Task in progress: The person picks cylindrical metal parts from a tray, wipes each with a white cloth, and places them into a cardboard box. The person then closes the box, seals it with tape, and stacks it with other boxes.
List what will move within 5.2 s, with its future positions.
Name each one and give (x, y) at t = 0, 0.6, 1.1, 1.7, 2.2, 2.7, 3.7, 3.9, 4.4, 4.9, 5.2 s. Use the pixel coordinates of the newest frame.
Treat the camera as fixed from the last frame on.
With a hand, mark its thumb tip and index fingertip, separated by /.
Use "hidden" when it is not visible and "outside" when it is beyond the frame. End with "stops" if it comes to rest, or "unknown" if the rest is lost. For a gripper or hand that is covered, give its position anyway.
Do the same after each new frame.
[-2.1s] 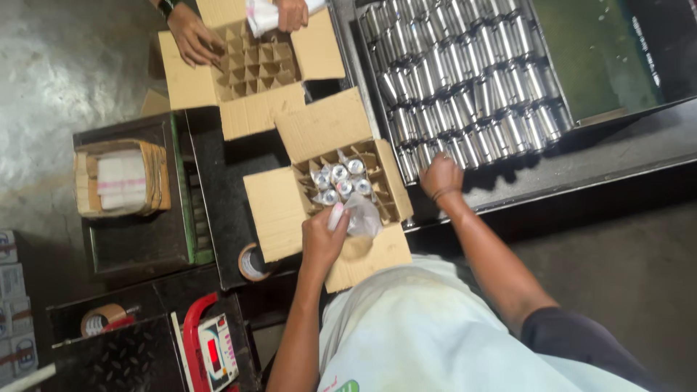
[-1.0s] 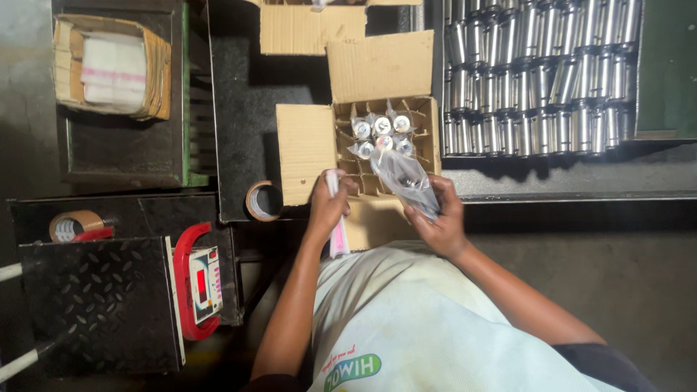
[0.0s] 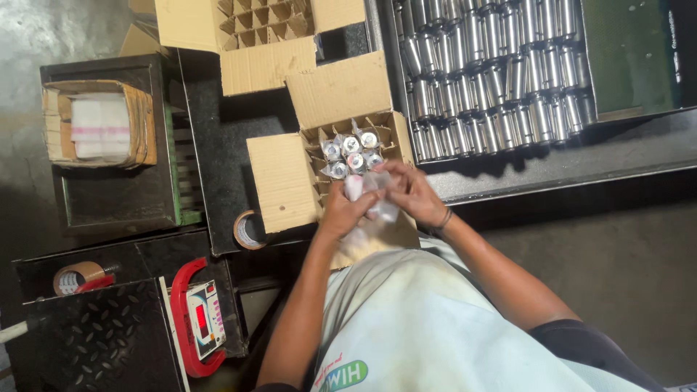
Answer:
bundle of plastic bags with pink stripe: (354, 194) (343, 197) (332, 233) (326, 229) (360, 207) (363, 190) (320, 239) (319, 231) (350, 178) (345, 184) (352, 181)
steel cylinder: hidden (398, 190) (371, 226) (350, 216) hidden hidden (350, 198) stops
steel cylinder: hidden hidden hidden hidden hidden (438, 139) (325, 182) hidden hidden hidden hidden
steel cylinder: hidden hidden hidden hidden hidden hidden hidden hidden hidden (468, 87) (437, 97)
clear plastic bag: (378, 196) (366, 175) (358, 218) (349, 216) hidden hidden (349, 198) stops
clear plastic bag: hidden hidden hidden hidden (378, 211) (383, 181) (324, 182) hidden hidden hidden hidden
clear plastic bag: hidden hidden hidden hidden hidden hidden hidden hidden (366, 190) (356, 185) (366, 174)
left hand: (376, 193)/(373, 195) (352, 191)/(351, 190) (329, 206)/(327, 201) (321, 214)/(323, 202) (375, 202)/(362, 193) (375, 190)/(364, 199) (314, 215)/(317, 212) (323, 212)/(325, 203) (361, 177)/(355, 176) (355, 187)/(349, 189) (361, 177)/(354, 185)
right hand: (380, 197)/(376, 166) (416, 177)/(415, 194) (369, 204)/(356, 205) (345, 228)/(345, 207) (383, 212)/(374, 188) (444, 142)/(443, 157) (324, 196)/(321, 177) (321, 197)/(317, 183) (388, 184)/(398, 170) (455, 97)/(479, 82) (436, 94)/(447, 118)

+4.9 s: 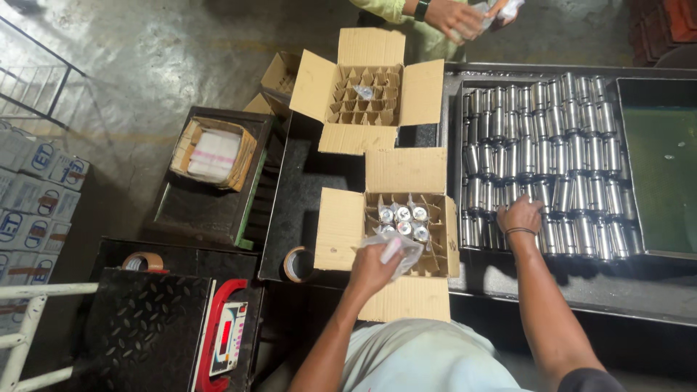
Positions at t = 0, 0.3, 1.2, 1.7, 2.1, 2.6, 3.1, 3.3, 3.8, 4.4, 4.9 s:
bundle of plastic bags with pink stripe: (390, 250) (398, 248) (353, 290) (375, 276) (397, 252) (380, 244) (384, 265) (358, 278) (355, 287) (398, 249) (371, 244)
steel cylinder: (516, 199) (487, 201) (368, 227) stops
steel cylinder: hidden hidden hidden hidden hidden (476, 191) (404, 244) (384, 235) (368, 212) stops
clear plastic bag: (401, 253) (413, 244) (370, 226) stops
clear plastic bag: hidden hidden hidden hidden (409, 256) (403, 238) (394, 247) (378, 233) (368, 212) stops
clear plastic bag: hidden hidden hidden hidden hidden hidden hidden hidden hidden (411, 251) (397, 251)
left hand: (399, 254)/(392, 256) (407, 246)/(399, 252) (352, 258)/(354, 267) (361, 257)/(365, 245) (405, 247)/(401, 246) (392, 241)/(388, 250) (395, 245)/(397, 246) (351, 242)/(357, 250) (358, 265)/(360, 259) (410, 248)/(402, 247) (383, 239)/(381, 238)
right hand: (504, 206)/(527, 198) (487, 199)/(494, 222) (365, 239)/(360, 224) (374, 261)/(377, 254) (408, 269)/(403, 242) (460, 191)/(472, 206) (411, 246)/(410, 240) (386, 229)/(382, 226) (363, 232)/(358, 211) (411, 266)/(413, 245) (467, 198)/(482, 209)

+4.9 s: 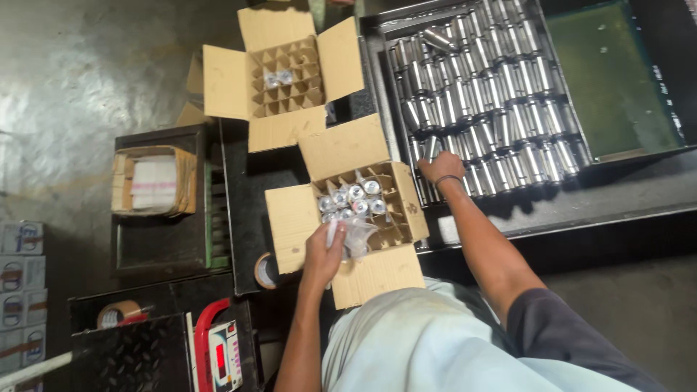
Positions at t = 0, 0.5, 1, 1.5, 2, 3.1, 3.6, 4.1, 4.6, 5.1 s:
bundle of plastic bags with pink stripe: (331, 234) (360, 250) (322, 272) (333, 277) (339, 261) (355, 227) (337, 267) (335, 278) (348, 253) (343, 227)
steel cylinder: (431, 150) (369, 223) (324, 187) (320, 189) stops
steel cylinder: hidden hidden hidden hidden hidden (421, 211) (361, 234) (336, 183) (330, 185) (330, 185)
clear plastic bag: (357, 234) (344, 216) (315, 185) stops
clear plastic bag: hidden hidden hidden hidden (370, 238) (378, 210) (353, 236) (336, 183) stops
clear plastic bag: hidden hidden hidden hidden hidden hidden hidden hidden (385, 234) (360, 232)
left hand: (340, 227)/(340, 225) (359, 254)/(365, 238) (308, 241)/(315, 246) (330, 257)/(338, 251) (343, 227)/(348, 227) (366, 221)/(365, 223) (323, 234)/(328, 243) (327, 252)/(333, 248) (364, 228)/(363, 227) (354, 224)/(351, 227)
right hand: (419, 157)/(436, 163) (383, 233)/(383, 225) (327, 200)/(330, 182) (311, 192)/(330, 175) (363, 225)/(366, 232) (442, 209)/(435, 218) (361, 237)/(354, 216) (334, 184)/(350, 173) (387, 215)/(393, 215) (472, 159)/(495, 149)

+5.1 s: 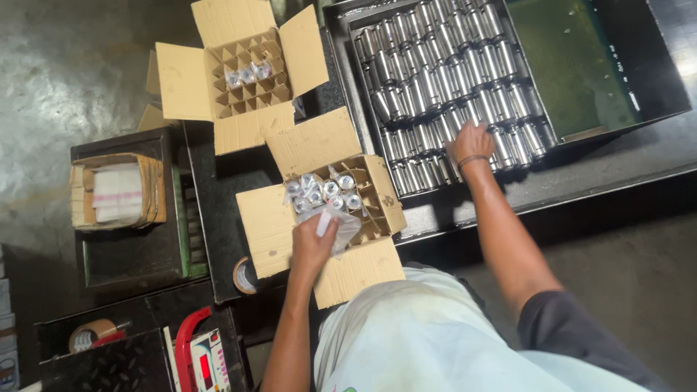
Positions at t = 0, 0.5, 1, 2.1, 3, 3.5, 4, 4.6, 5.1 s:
bundle of plastic bags with pink stripe: (323, 223) (361, 232) (326, 269) (328, 233) (329, 224) (324, 225) (310, 257) (318, 270) (329, 221)
steel cylinder: (474, 118) (350, 215) (324, 173) stops
steel cylinder: hidden hidden hidden hidden (403, 158) (395, 192) (363, 227) (333, 223) hidden
clear plastic bag: (341, 226) (328, 211) (323, 175) (325, 174) (325, 174) (325, 174) (325, 174) hidden hidden
clear plastic bag: hidden hidden hidden (365, 237) (354, 211) (350, 211) (349, 228) (331, 223) hidden
left hand: (334, 219)/(331, 222) (357, 225)/(362, 220) (312, 235)/(317, 239) (340, 221)/(337, 225) (339, 220)/(331, 227) (335, 221)/(328, 224) (305, 226)/(311, 228) (318, 247)/(317, 238) (335, 221)/(332, 219)
right hand: (448, 144)/(469, 133) (368, 226)/(365, 208) (316, 181)/(321, 165) (368, 218)/(373, 208) (403, 163)/(410, 143) (404, 192)/(398, 202) (360, 238)/(358, 215) (321, 234)/(330, 224) (359, 233)/(362, 215)

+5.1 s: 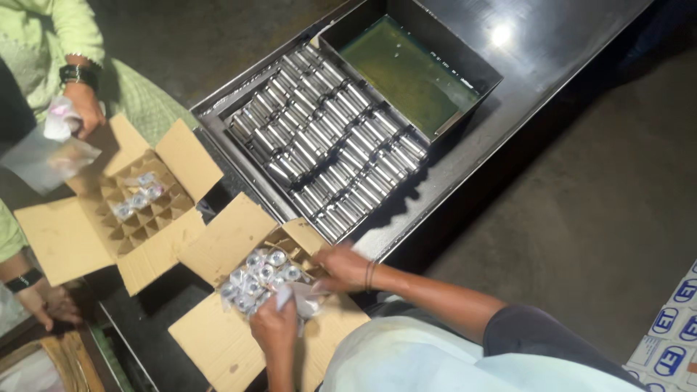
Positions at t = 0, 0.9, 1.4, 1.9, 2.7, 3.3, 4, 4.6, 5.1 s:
bundle of plastic bags with pink stripe: (283, 297) (285, 295) (278, 349) (274, 356) (267, 311) (285, 313) (290, 305) (291, 363) (292, 355)
steel cylinder: hidden (327, 260) (313, 297) (294, 308) hidden hidden hidden hidden hidden
steel cylinder: hidden hidden hidden hidden hidden (377, 183) (320, 283) (340, 318) (303, 290)
clear plastic bag: (306, 296) (305, 275) (290, 307) (289, 315) hidden hidden hidden hidden hidden
clear plastic bag: hidden hidden hidden hidden (305, 302) (305, 292) (301, 280) (336, 326) (299, 292)
left hand: (289, 294)/(285, 293) (295, 292)/(298, 292) (255, 320)/(266, 323) (264, 325)/(271, 330) (281, 300)/(282, 295) (295, 303)/(286, 300) (299, 296)/(304, 297) (278, 333)/(286, 336) (283, 333)/(280, 332)
right hand: (314, 295)/(310, 276) (345, 256)/(342, 260) (315, 307)/(305, 292) (304, 328)/(302, 308) (316, 280)/(318, 269) (372, 199)/(378, 185) (334, 273)/(339, 284) (361, 309)/(346, 298) (309, 311)/(293, 289)

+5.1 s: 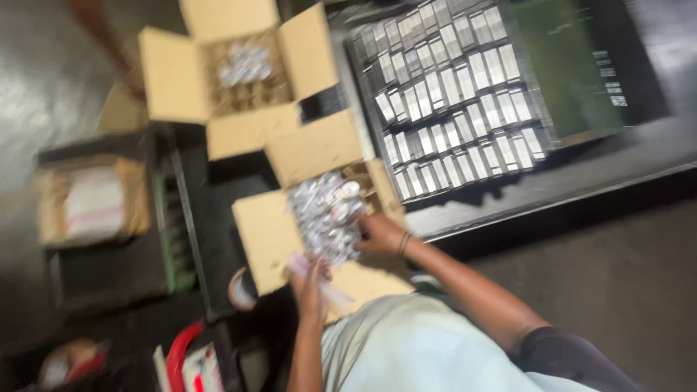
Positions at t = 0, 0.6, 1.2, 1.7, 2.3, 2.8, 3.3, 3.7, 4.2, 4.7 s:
steel cylinder: hidden hidden hidden (452, 172) (412, 191) (386, 235) (388, 257) (356, 192) (346, 172) (342, 171)
clear plastic bag: hidden (343, 246) (354, 234) (328, 234) (347, 223) (358, 236) (386, 262) (348, 184) (346, 172) (342, 171)
left hand: (318, 259)/(316, 256) (351, 244)/(353, 254) (360, 232)/(356, 247) (319, 238)/(314, 248) (350, 234)/(344, 231) (377, 250)/(375, 249) (372, 245)/(379, 248) (314, 256)/(327, 258) (337, 257)/(343, 260) (365, 239)/(349, 237)
right hand: (352, 252)/(345, 225) (360, 262)/(350, 231) (370, 242)/(367, 208) (443, 183)/(449, 173) (421, 192)/(426, 209) (392, 240)/(392, 228) (384, 240)/(354, 244) (358, 193)/(362, 172) (337, 170)/(355, 161) (377, 208)/(372, 201)

